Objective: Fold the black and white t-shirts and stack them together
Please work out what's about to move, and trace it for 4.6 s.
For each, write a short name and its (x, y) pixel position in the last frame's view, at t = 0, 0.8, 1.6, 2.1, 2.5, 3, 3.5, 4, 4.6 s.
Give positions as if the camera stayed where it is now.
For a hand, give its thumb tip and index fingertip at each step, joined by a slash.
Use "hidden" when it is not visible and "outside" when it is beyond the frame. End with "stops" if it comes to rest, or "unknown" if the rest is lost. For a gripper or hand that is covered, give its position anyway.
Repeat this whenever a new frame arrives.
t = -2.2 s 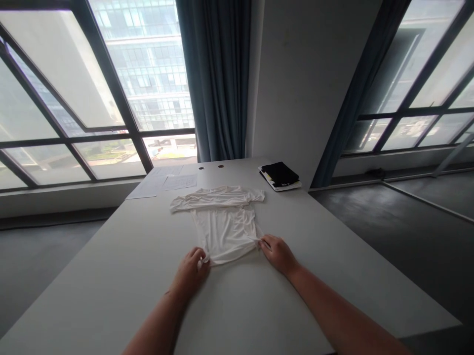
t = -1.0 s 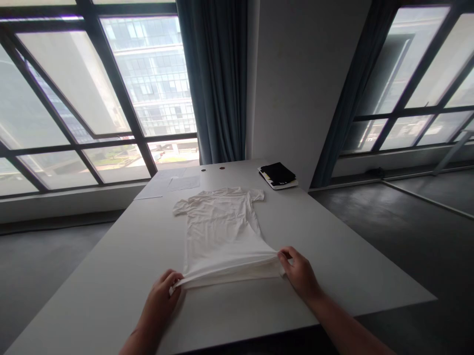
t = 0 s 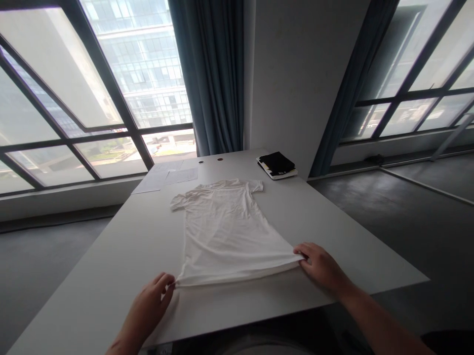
white t-shirt: (224, 228) (228, 234) (229, 237) (228, 240) (229, 233) (231, 228) (228, 224) (226, 220) (224, 228)
left hand: (172, 285)/(173, 289) (209, 243)/(212, 241) (212, 245)/(212, 233) (211, 205)/(206, 202) (207, 196)/(203, 192) (205, 190)/(199, 186) (203, 188)/(199, 185) (223, 243)/(225, 227) (212, 271)/(216, 253)
right hand: (302, 260)/(294, 257) (255, 231)/(255, 222) (253, 233)/(252, 220) (234, 200)/(236, 195) (237, 191)/(238, 185) (238, 184)/(239, 180) (256, 227)/(249, 216) (251, 246)/(244, 231) (249, 279)/(241, 265)

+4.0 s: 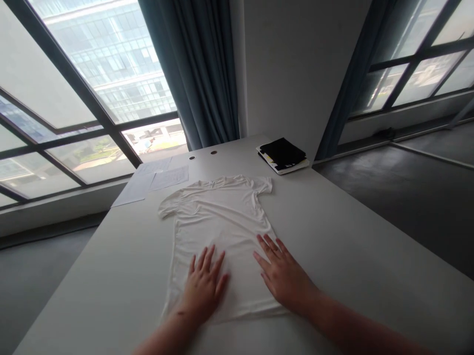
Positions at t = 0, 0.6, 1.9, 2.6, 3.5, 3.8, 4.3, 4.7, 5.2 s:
white t-shirt: (224, 240) (221, 254) (224, 263) (225, 274) (223, 261) (224, 263) stops
left hand: (221, 272)/(222, 250) (209, 320)/(213, 293) outside/(145, 352) outside (224, 280)/(216, 256) (225, 279)/(216, 256) (215, 280)/(209, 258) (199, 296)/(193, 273) (186, 288)/(182, 271)
right hand: (259, 276)/(248, 255) (260, 334)/(247, 310) (331, 321)/(326, 317) outside (236, 273)/(232, 251) (235, 273)/(232, 251) (238, 272)/(235, 251) (246, 270)/(243, 248) (253, 254)/(252, 236)

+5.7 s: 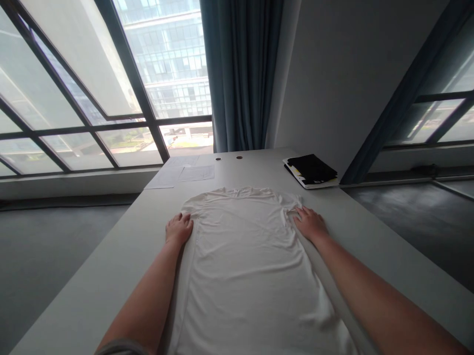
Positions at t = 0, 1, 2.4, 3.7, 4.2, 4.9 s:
white t-shirt: (247, 259) (247, 253) (244, 249) (248, 251) stops
left hand: (190, 220)/(189, 214) (189, 205)/(187, 203) (207, 207)/(205, 201) (231, 193)/(224, 188) stops
right hand: (295, 216)/(297, 208) (297, 219)/(293, 214) (297, 218)/(293, 215) (253, 196)/(255, 189) (254, 194)/(257, 185) (263, 190)/(265, 184)

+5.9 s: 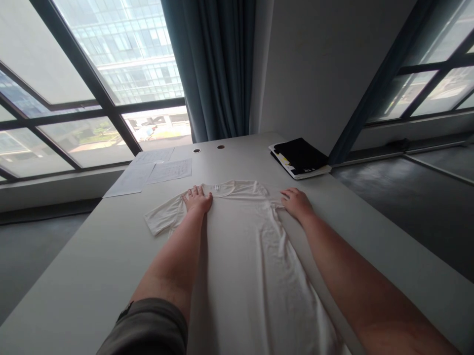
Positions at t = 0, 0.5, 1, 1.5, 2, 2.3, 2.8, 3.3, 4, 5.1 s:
white t-shirt: (236, 255) (236, 259) (230, 263) (229, 263) (229, 263) (229, 264) (230, 262) (231, 261) (236, 256) (238, 255)
left hand: (209, 194)/(200, 187) (198, 197)/(189, 189) (153, 226)/(151, 219) (153, 225)/(151, 217) (156, 220)/(150, 208) (171, 206)/(164, 191) (199, 210)/(192, 203) (191, 204)/(184, 199) (247, 195)/(240, 188) (271, 196)/(262, 185)
right hand: (283, 198)/(281, 193) (282, 198)/(288, 190) (285, 197)/(287, 192) (287, 201)/(288, 198) (287, 199)/(286, 197) (287, 198)/(286, 197) (284, 199)/(283, 197) (284, 201)/(286, 195) (259, 210)/(259, 197) (290, 199)/(293, 196)

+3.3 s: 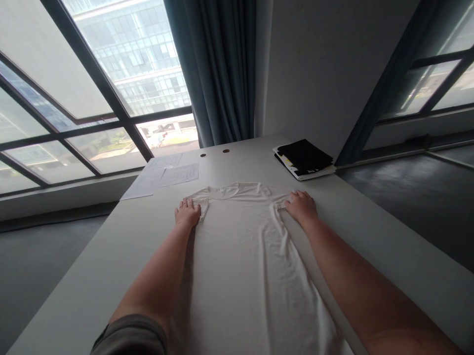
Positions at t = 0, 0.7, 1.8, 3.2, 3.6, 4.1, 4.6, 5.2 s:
white t-shirt: (236, 258) (241, 253) stops
left hand: (198, 204)/(191, 199) (251, 195)/(244, 188) (275, 196)/(266, 185) unknown
right hand: (288, 201)/(290, 195) (263, 209)/(263, 197) (294, 199)/(297, 195) (264, 204)/(258, 195) (281, 200)/(277, 198) (275, 211)/(274, 203) (278, 207)/(271, 202) (267, 212)/(266, 211)

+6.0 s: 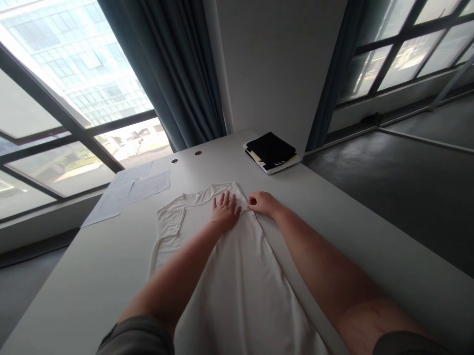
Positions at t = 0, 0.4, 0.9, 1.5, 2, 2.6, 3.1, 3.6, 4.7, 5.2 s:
white t-shirt: (221, 258) (213, 265) (212, 281) (217, 298) (215, 313) (214, 318) (218, 308) (211, 328) (207, 295) (229, 300)
left hand: (239, 211)/(236, 198) (192, 330)/(193, 294) outside/(191, 319) outside outside outside outside outside outside outside
right hand: (250, 207)/(251, 206) (235, 221)/(230, 210) (264, 345)/(247, 309) (288, 332)/(276, 297) (322, 352)/(317, 326) outside/(331, 349) (316, 317)/(303, 288) (166, 243)/(174, 239) (161, 213)/(161, 213) (184, 201)/(185, 200)

